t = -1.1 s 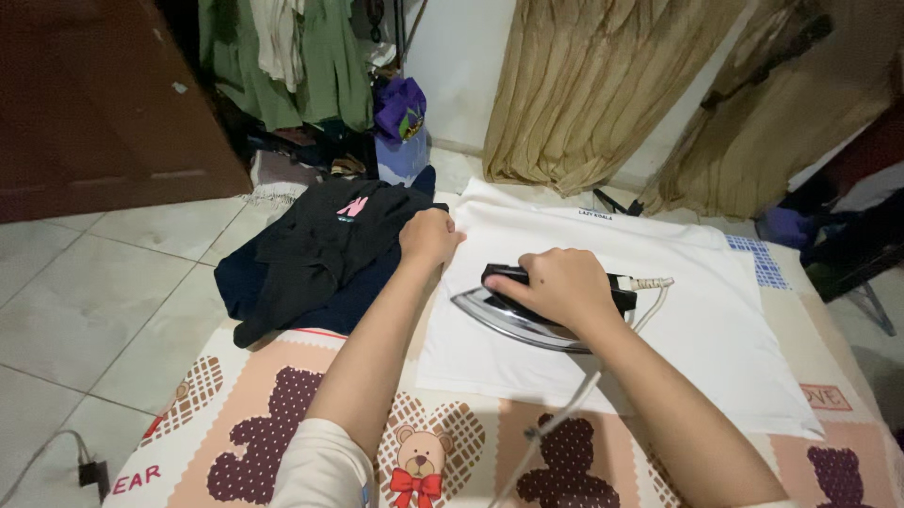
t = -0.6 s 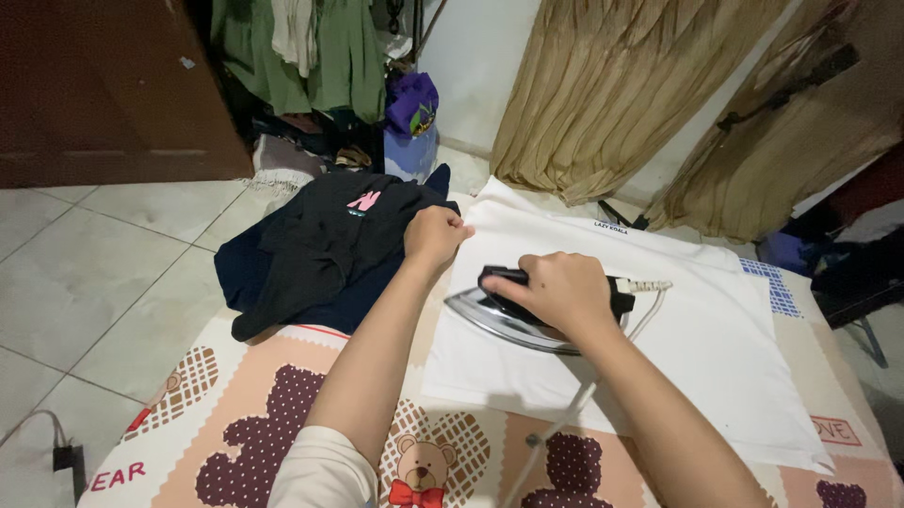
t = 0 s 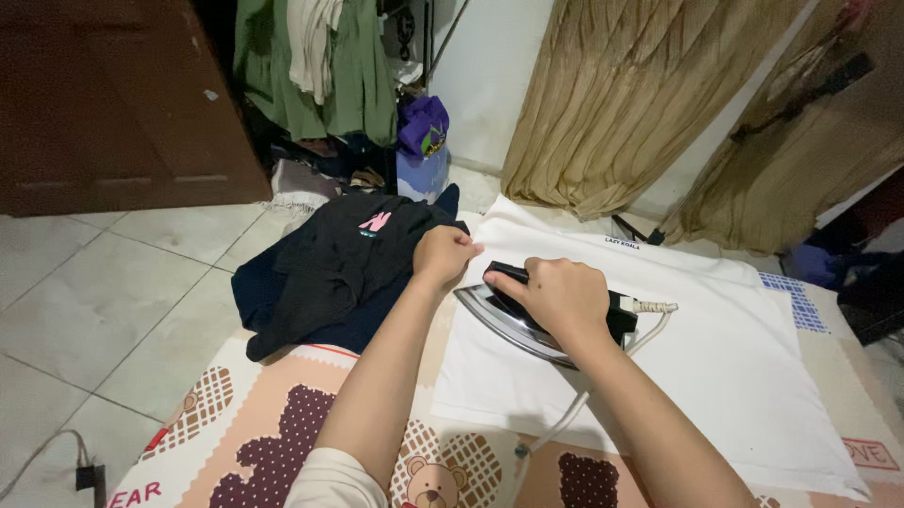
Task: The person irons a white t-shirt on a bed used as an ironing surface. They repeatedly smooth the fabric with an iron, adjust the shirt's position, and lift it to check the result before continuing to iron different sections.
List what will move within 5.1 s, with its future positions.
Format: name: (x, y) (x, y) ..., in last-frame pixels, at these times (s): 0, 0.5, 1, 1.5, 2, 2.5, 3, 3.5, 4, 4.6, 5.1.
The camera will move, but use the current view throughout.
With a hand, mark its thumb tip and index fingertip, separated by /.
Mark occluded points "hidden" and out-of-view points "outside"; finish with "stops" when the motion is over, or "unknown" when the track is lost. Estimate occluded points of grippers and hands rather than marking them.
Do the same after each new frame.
black and silver clothes iron: (544, 315) (544, 343) (549, 332) (546, 324) (543, 324) (546, 327) (545, 351) (550, 323) (565, 340) (543, 372) (541, 386)
right hand: (485, 287)/(537, 292) (488, 325)/(537, 319) (492, 302)/(544, 307) (486, 294)/(537, 300) (485, 298)/(534, 302) (486, 295)/(536, 303) (487, 333)/(540, 330) (495, 286)/(547, 301) (515, 293)/(566, 313) (494, 358)/(549, 347) (493, 375)/(547, 365)

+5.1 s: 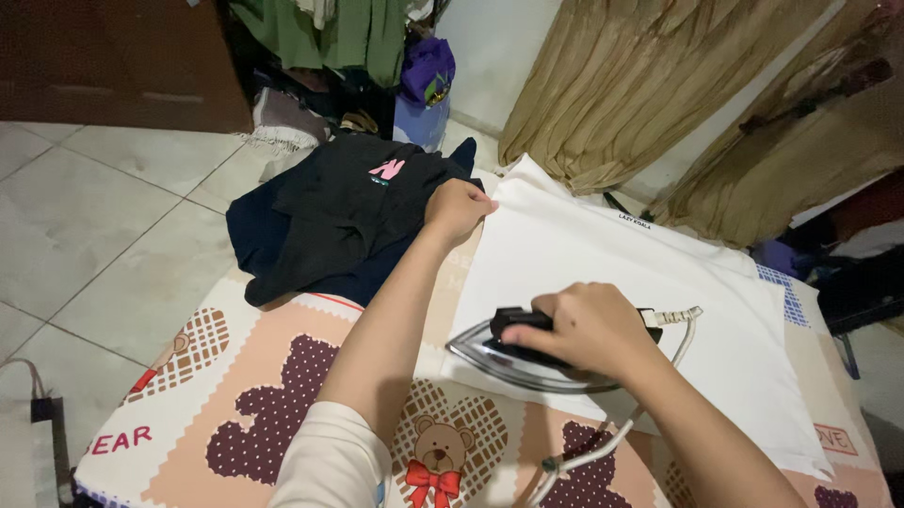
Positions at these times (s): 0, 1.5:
black and silver clothes iron: (551, 351) (558, 312)
left hand: (497, 207)/(486, 209) (452, 353)/(428, 336)
right hand: (505, 338)/(555, 331) (501, 264)/(549, 284)

